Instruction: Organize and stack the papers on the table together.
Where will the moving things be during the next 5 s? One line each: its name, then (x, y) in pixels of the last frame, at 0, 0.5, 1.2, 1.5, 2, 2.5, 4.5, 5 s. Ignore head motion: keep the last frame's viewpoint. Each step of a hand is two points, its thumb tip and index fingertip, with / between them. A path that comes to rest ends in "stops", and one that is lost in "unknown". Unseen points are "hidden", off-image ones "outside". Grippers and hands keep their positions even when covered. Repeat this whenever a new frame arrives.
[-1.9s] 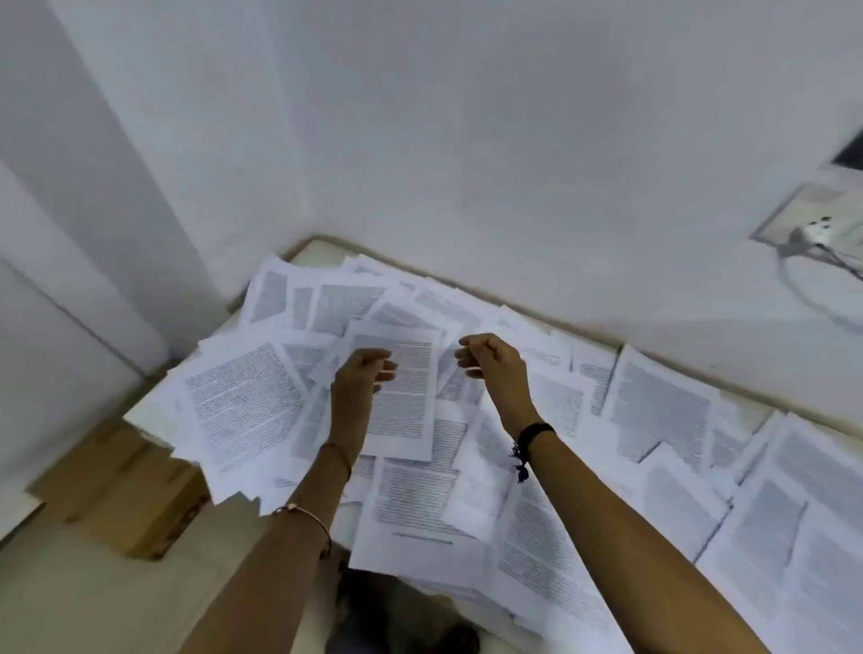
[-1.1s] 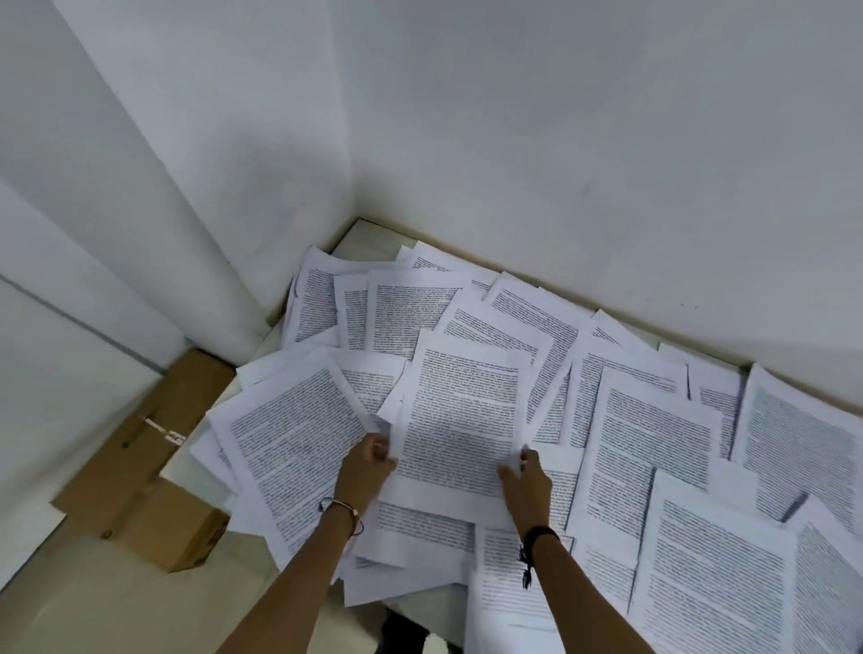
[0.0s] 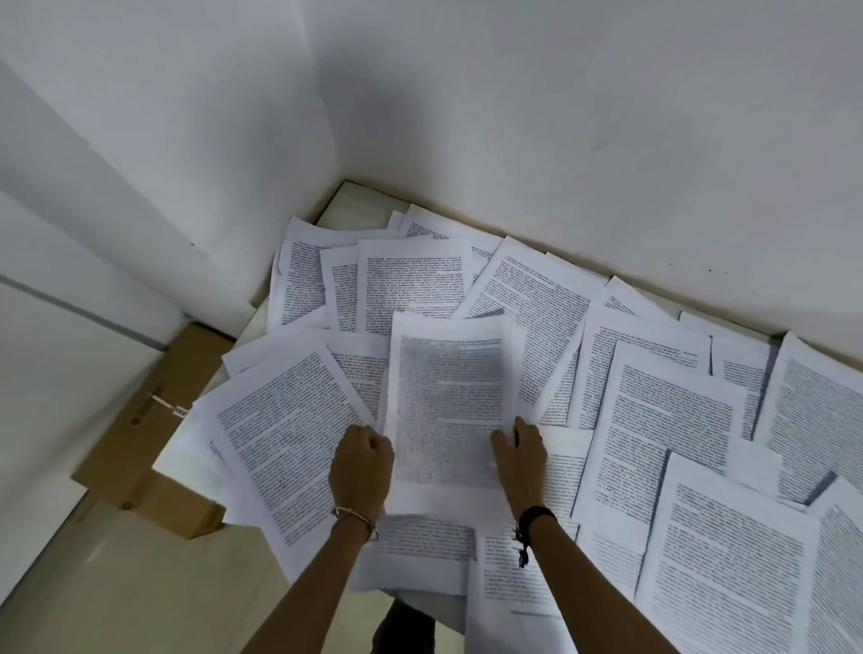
stack of printed papers: (452, 415) (436, 434) (295, 443) (357, 419) (316, 440) (300, 448) (212, 399) (279, 359)
left hand: (376, 437)/(378, 452) (395, 459)/(391, 446) (265, 469)/(221, 455) (249, 463)/(238, 460) (283, 441)/(256, 439) (261, 450)/(249, 460) (149, 396)/(156, 372) unknown
right hand: (494, 433)/(496, 432) (459, 458)/(500, 433) (344, 441)/(367, 418) (430, 420)/(456, 402) (378, 413)/(391, 388) (351, 426)/(374, 369) (313, 376)/(329, 344) unknown

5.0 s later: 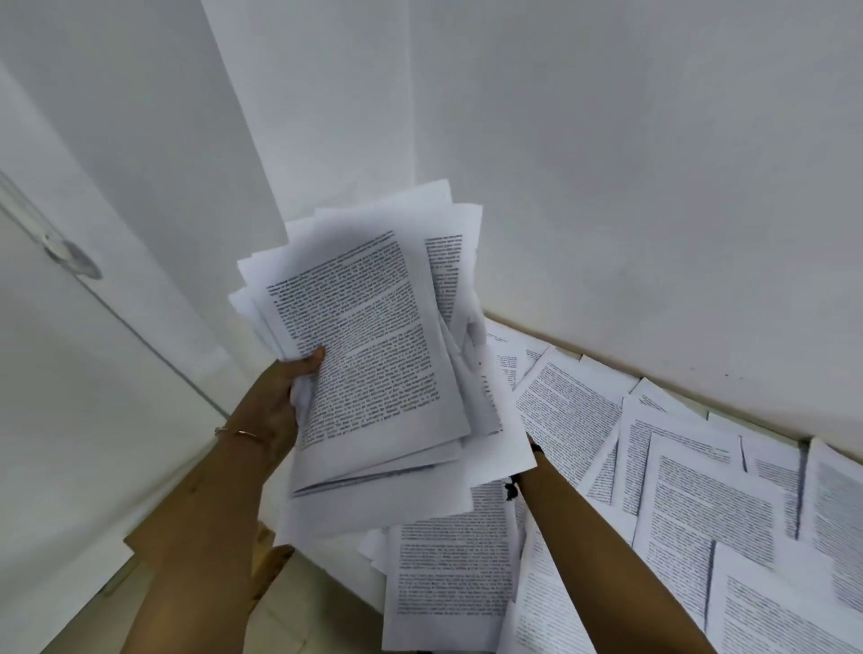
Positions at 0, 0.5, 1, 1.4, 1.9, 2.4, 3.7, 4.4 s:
stack of printed papers: (393, 404) (449, 376) (450, 500) (458, 506) (463, 513) (462, 509) (492, 485) (485, 496)

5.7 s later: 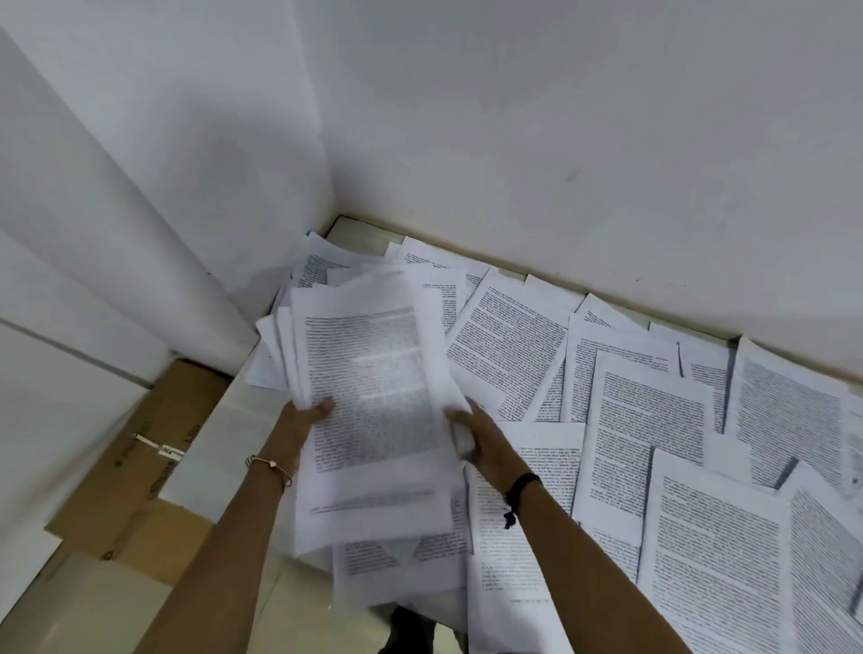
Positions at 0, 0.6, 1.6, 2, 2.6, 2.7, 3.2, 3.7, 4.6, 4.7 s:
stack of printed papers: (375, 405) (415, 410) (414, 399) (427, 377) (397, 395) (396, 395) (403, 405) (410, 412) (426, 431) (425, 430)
left hand: (335, 403)/(337, 391) (358, 448)/(356, 436) (343, 383)/(331, 383) (287, 382)/(311, 386) (363, 442)/(351, 436) (366, 452)/(353, 440) (350, 464)/(349, 450) (366, 455)/(348, 437) (346, 387)/(346, 371) (345, 385)/(344, 369)
right hand: (441, 410)/(441, 397) (493, 447)/(494, 431) (497, 380)/(512, 378) (492, 406)/(493, 402) (489, 405)/(488, 396) (493, 401)/(493, 397) (493, 424)/(496, 431) (491, 469)/(480, 469) (502, 387)/(499, 383) (497, 383)/(488, 383)

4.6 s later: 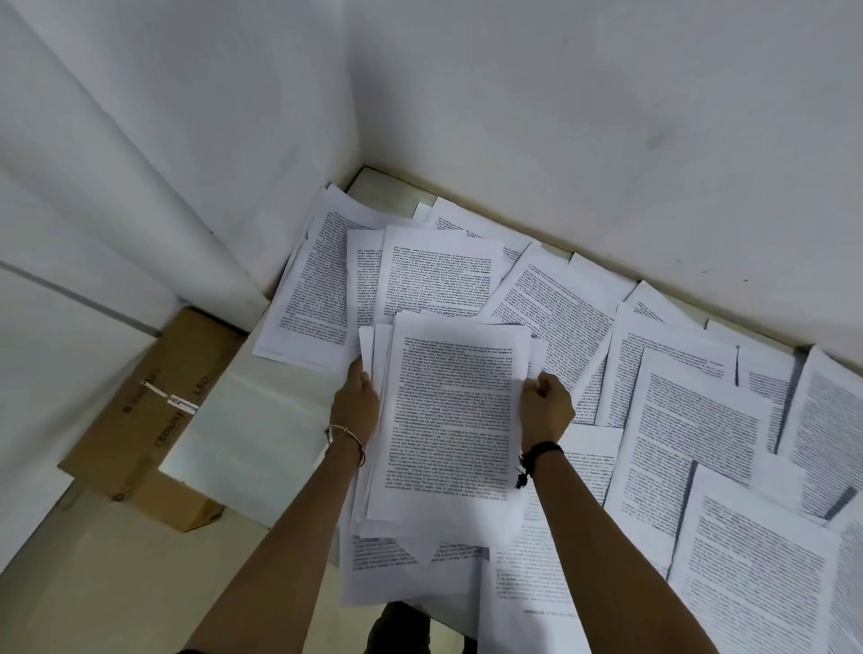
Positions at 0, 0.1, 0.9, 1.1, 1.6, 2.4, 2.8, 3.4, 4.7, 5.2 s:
stack of printed papers: (448, 425) (446, 423) (439, 414) (437, 414) (439, 424) (435, 421) (441, 411) (438, 382) (494, 422) (502, 419)
left hand: (363, 370)/(363, 351) (362, 368)/(361, 348) (393, 367)/(384, 337) (386, 374)/(380, 352) (387, 358)/(372, 334) (380, 363)/(369, 344) (385, 357)/(378, 330) (386, 411)/(375, 416) (395, 399)/(385, 405) (413, 400)/(395, 390)
right hand: (536, 383)/(531, 378) (529, 378)/(520, 377) (528, 358)/(521, 373) (529, 361)/(518, 380) (511, 373)/(500, 374) (507, 359)/(505, 348) (482, 355)/(494, 339) (511, 423)/(510, 397) (566, 473)/(574, 461) (593, 438)/(597, 440)

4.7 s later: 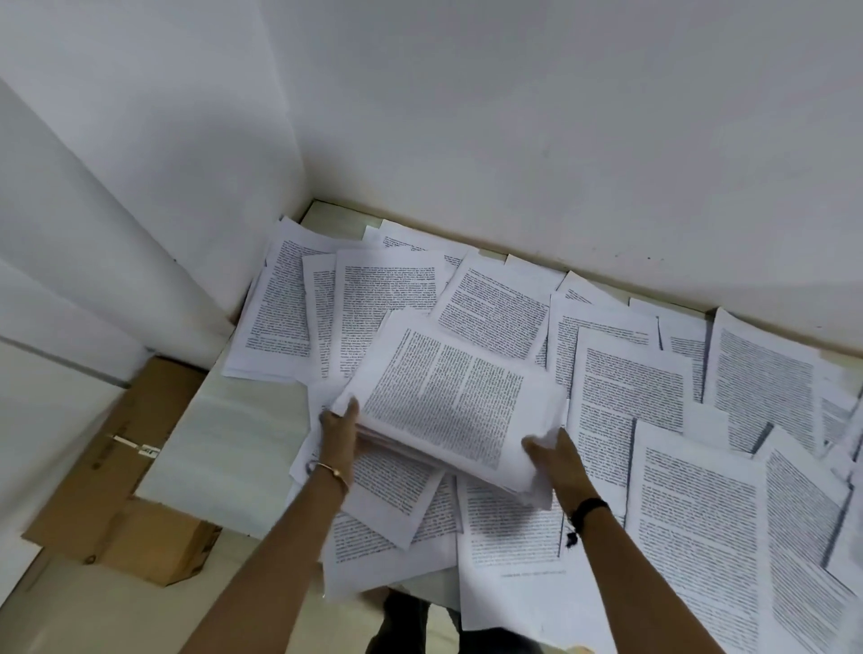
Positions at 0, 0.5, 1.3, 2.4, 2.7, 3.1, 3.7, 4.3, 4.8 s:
stack of printed papers: (452, 405) (458, 401) (407, 370) (418, 432) (418, 432) (419, 415) (418, 410) (391, 391) (178, 466)
printed paper sheet: (391, 483) (391, 483) (391, 483) (391, 483) (391, 483) (391, 483) (391, 483) (391, 483) (399, 401)
left hand: (358, 394)/(351, 405) (375, 394)/(360, 390) (379, 398)/(389, 399) (381, 456)/(361, 446) (360, 389)/(346, 380) (363, 363)/(345, 350) (363, 355)/(339, 341) (339, 393)/(333, 378) (113, 511)/(101, 495)
right hand: (520, 441)/(528, 431) (539, 406)/(546, 410) (435, 437)/(433, 435) (465, 415)/(482, 390) (469, 387)/(475, 368) (474, 356)/(466, 349) (474, 347)/(468, 335) (446, 343)/(445, 343) (329, 471)/(298, 448)

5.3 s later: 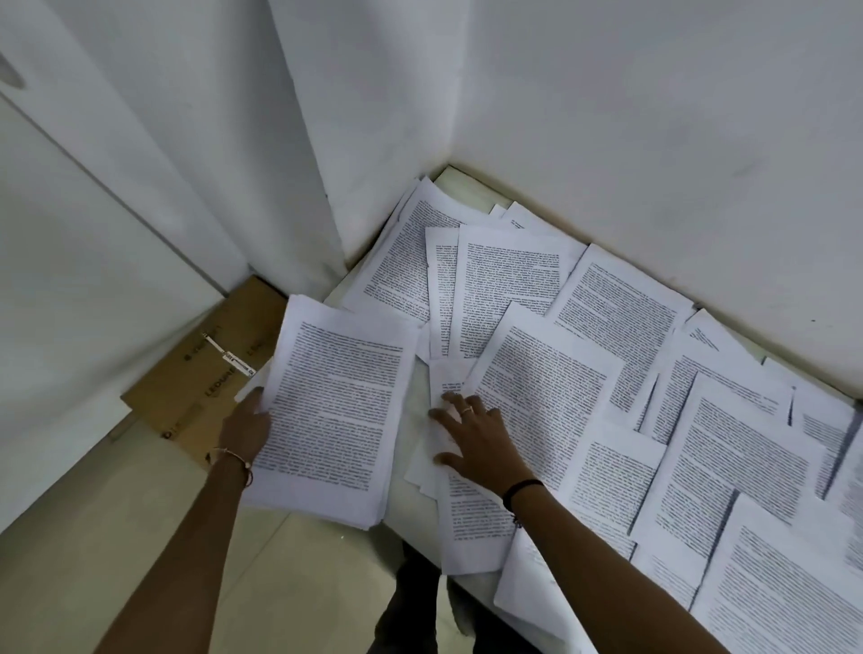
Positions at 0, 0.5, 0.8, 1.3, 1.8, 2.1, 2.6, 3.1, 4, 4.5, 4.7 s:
stack of printed papers: (332, 411) (344, 410) (330, 403) (343, 397) (362, 391) (377, 371) stops
small bunch of printed papers: (402, 256) (402, 256) (402, 256) (402, 256) (402, 256) (449, 208) (460, 217) (477, 247) (521, 237) (528, 242) (542, 237)
overlapping printed sheets: (502, 283) (514, 291) (514, 288) (516, 287) (517, 288) (522, 278) (518, 279) (539, 268) (543, 277) (545, 279) (556, 273)
printed paper sheet: (537, 402) (577, 398) (576, 395) (576, 395) (576, 395) (576, 395) (576, 395) (591, 382) (592, 394) (585, 411) (588, 403)
left hand: (271, 415)/(265, 395) (275, 408)/(269, 383) (258, 413)/(256, 400) (273, 400)/(273, 385) (298, 388)/(295, 368) (319, 338)/(311, 320) (412, 237)/(411, 254) (432, 307)/(426, 311) (527, 249)/(516, 275) (493, 285)/(488, 281) (501, 280)/(503, 274)
right hand: (436, 461)/(437, 418) (467, 428)/(475, 419) (440, 403)/(420, 366) (462, 366)/(438, 338) (462, 334)/(447, 314) (477, 335)/(470, 309) (487, 360)/(453, 317) (518, 329)/(531, 266) (509, 341)/(529, 305) (521, 399)/(556, 355) (515, 384)/(570, 339)

